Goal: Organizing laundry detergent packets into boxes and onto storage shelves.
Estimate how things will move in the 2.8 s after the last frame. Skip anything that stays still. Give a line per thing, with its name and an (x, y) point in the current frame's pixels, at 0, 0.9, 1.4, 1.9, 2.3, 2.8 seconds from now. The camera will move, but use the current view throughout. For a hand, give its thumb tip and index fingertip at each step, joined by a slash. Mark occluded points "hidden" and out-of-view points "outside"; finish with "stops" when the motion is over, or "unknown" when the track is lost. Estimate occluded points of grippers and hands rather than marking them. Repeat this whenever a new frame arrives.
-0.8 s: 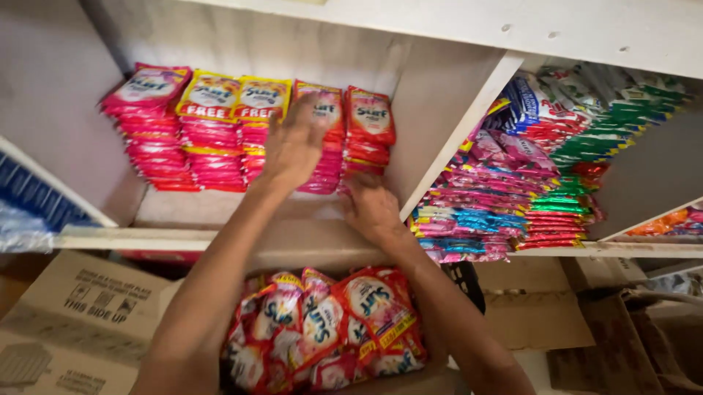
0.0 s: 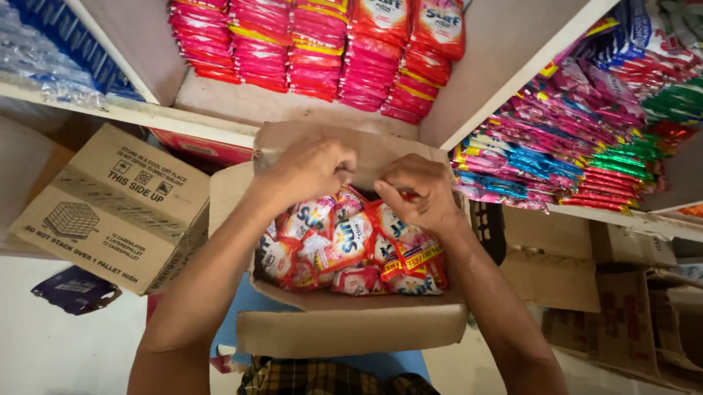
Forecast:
red and white Surf detergent packet: (309, 216) (325, 178) (348, 160) (334, 152) (345, 144) (380, 164)
left hand: (347, 179)/(349, 172) (310, 171)/(310, 177) (321, 139)/(324, 142) (323, 147)/(326, 128) (318, 141)/(330, 133) (338, 177)/(349, 140)
right hand: (378, 184)/(387, 186) (371, 195)/(370, 171) (369, 187)/(362, 174) (370, 176)/(375, 174) (393, 155)/(385, 146) (399, 161)/(415, 131)

